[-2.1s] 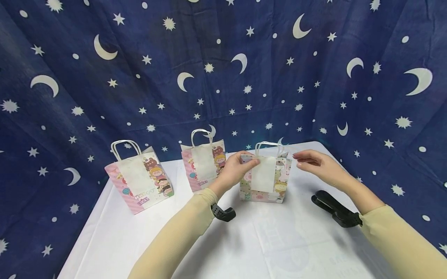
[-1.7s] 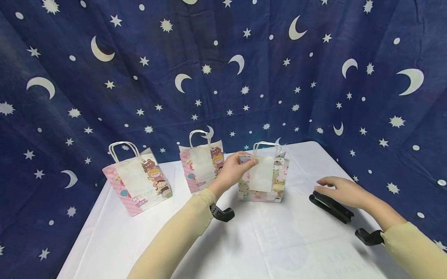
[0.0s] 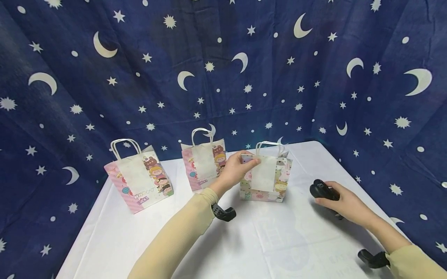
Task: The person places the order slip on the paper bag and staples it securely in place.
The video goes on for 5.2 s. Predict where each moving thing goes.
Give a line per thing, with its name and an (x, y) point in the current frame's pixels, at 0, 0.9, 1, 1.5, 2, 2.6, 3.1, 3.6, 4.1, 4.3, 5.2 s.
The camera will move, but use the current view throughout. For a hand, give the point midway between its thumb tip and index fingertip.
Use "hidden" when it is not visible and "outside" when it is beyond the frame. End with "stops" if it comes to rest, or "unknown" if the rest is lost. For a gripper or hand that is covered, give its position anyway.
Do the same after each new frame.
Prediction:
black stapler: (328, 197) (296, 130) (292, 131) (282, 144) (273, 152) (269, 157) (270, 158) (270, 157) (269, 159) (270, 160) (277, 158)
right hand: (323, 191) (285, 131) (280, 132) (273, 153) (272, 160) (271, 164) stops

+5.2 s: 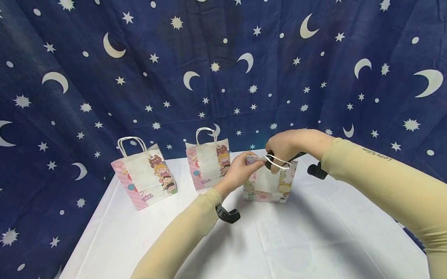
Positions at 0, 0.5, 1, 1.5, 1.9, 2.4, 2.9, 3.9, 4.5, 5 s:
black stapler: (279, 158) (287, 143) (300, 130) (325, 139) (331, 167) (333, 182) (331, 188) (325, 200) (322, 208) (321, 214)
right hand: (276, 167) (276, 151) (283, 133) (310, 137) (316, 162) (318, 176) (315, 183) (310, 196) (307, 201) (309, 202)

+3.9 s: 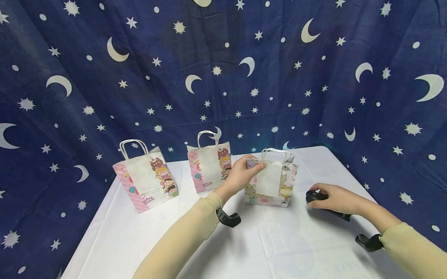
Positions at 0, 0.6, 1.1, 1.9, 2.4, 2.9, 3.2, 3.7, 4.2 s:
black stapler: (327, 204) (324, 212) (323, 217) (323, 223) stops
right hand: (311, 200) (309, 205) (311, 205) (312, 209) (314, 207) stops

